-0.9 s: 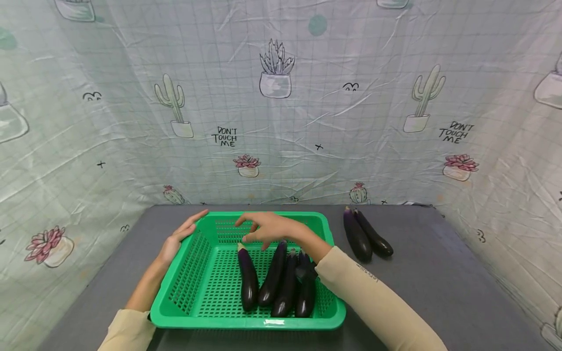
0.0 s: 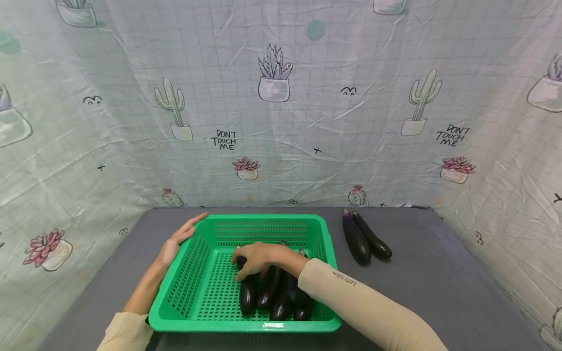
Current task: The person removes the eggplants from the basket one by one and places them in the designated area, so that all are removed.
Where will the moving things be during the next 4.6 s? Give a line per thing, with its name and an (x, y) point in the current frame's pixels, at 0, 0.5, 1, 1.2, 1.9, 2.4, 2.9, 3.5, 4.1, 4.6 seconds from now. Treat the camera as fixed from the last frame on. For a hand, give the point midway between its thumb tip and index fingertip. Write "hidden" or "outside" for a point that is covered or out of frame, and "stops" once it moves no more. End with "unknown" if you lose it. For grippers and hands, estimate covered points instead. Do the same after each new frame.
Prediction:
dark purple eggplant: (248, 284) (247, 284) (246, 276) (244, 274) (241, 265) (253, 253) (275, 240) (313, 229) (346, 221) (369, 214)
right hand: (231, 274) (232, 274) (230, 265) (228, 263) (225, 254) (238, 240) (264, 229) (307, 219) (341, 215) (361, 207)

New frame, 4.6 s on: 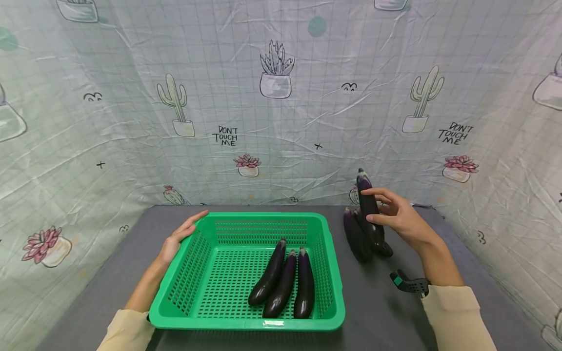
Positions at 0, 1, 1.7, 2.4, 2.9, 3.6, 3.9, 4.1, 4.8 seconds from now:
dark purple eggplant: (371, 212) (393, 216) (393, 226) (386, 230) (385, 232) stops
right hand: (363, 204) (387, 211) (386, 223) (382, 226) (380, 228) (381, 228) (381, 227) (381, 226) (381, 218)

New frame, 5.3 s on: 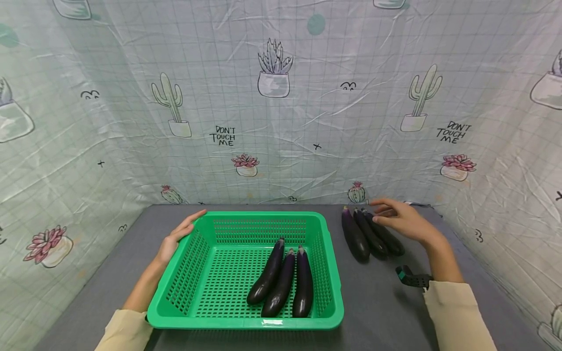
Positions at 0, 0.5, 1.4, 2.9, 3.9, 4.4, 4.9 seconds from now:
dark purple eggplant: (268, 273) (268, 273) (268, 273) (264, 274) (251, 280) (252, 279) (251, 269)
right hand: (368, 211) (352, 204) (307, 199) (257, 254) (231, 269) (234, 272) (234, 264)

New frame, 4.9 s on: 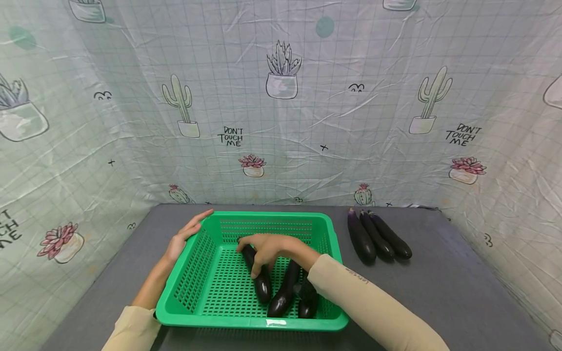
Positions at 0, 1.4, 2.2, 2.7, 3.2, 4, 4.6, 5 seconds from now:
dark purple eggplant: (257, 271) (260, 246) (291, 230) (328, 223) (359, 222) (382, 218) (398, 218) (409, 217)
right hand: (241, 265) (245, 237) (281, 221) (319, 215) (352, 211) (378, 208) (393, 207) (403, 208)

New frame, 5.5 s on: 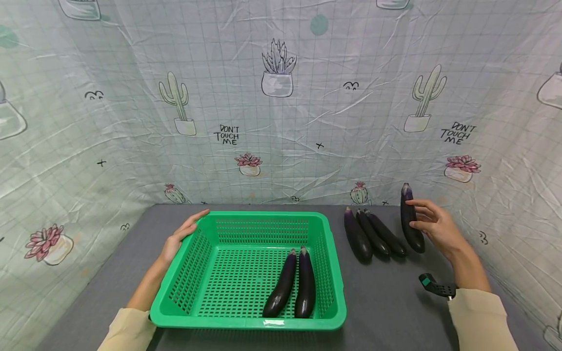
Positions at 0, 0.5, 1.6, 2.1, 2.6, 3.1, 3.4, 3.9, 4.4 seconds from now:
dark purple eggplant: (410, 218) (408, 226) (400, 229) (400, 230) stops
right hand: (405, 212) (405, 219) (397, 222) (396, 224) (398, 228) stops

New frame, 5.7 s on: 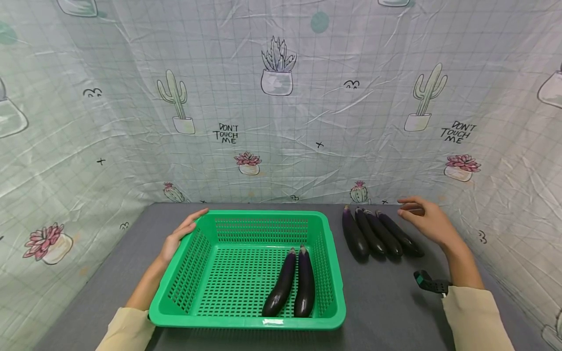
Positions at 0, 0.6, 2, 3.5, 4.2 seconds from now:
right hand: (396, 205) (380, 197) (275, 224) (254, 268) (255, 275)

